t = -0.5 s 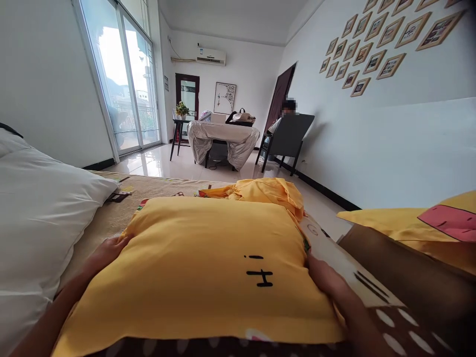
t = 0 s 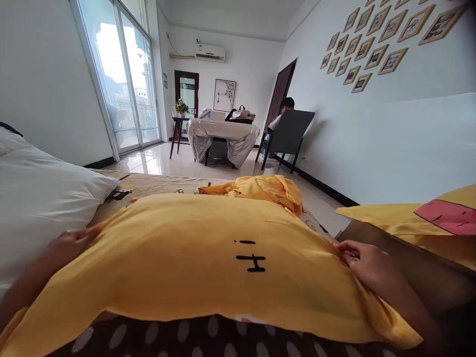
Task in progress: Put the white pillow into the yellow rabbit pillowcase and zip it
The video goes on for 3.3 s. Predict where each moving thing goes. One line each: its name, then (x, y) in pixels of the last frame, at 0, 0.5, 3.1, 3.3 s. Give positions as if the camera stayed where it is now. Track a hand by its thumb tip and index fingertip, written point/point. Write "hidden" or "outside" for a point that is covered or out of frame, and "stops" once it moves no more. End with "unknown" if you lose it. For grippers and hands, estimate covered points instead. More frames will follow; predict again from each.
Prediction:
pillow in yellow rabbit pillowcase: (210, 258) (212, 275) (205, 295) (202, 312)
left hand: (108, 225)/(106, 227) (167, 256)/(177, 222) unknown
right hand: (340, 257)/(332, 255) (282, 257)/(280, 230) (345, 270)/(336, 271) (303, 220)/(300, 221)

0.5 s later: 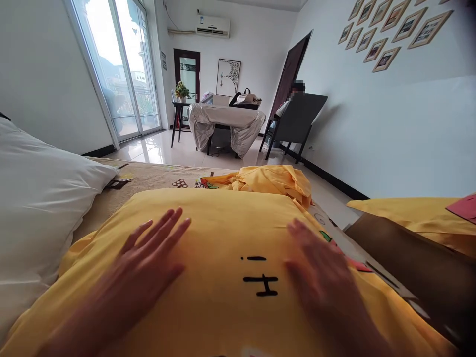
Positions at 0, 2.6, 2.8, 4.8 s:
pillow in yellow rabbit pillowcase: (216, 276) (208, 287) (205, 311) (209, 302)
right hand: (296, 258)/(294, 227) (362, 270)/(351, 269) (320, 216)/(315, 215) (289, 224)/(284, 220)

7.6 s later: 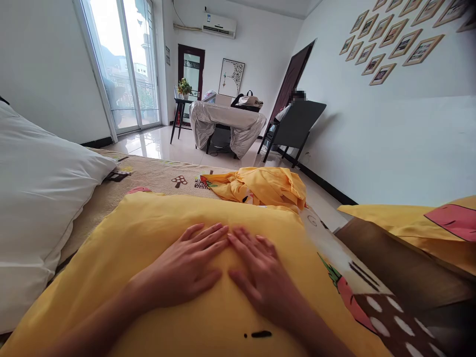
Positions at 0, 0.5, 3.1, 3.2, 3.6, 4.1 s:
pillow in yellow rabbit pillowcase: (199, 285) (202, 284) (205, 302) (205, 302) (205, 302) (212, 270)
left hand: (218, 273)/(235, 238) (188, 252)/(200, 227) unknown
right hand: (239, 267)/(233, 233) (255, 247)/(249, 227) (343, 329)/(317, 286) (281, 277)/(266, 249) (220, 192)/(219, 190) (231, 207)/(228, 212)

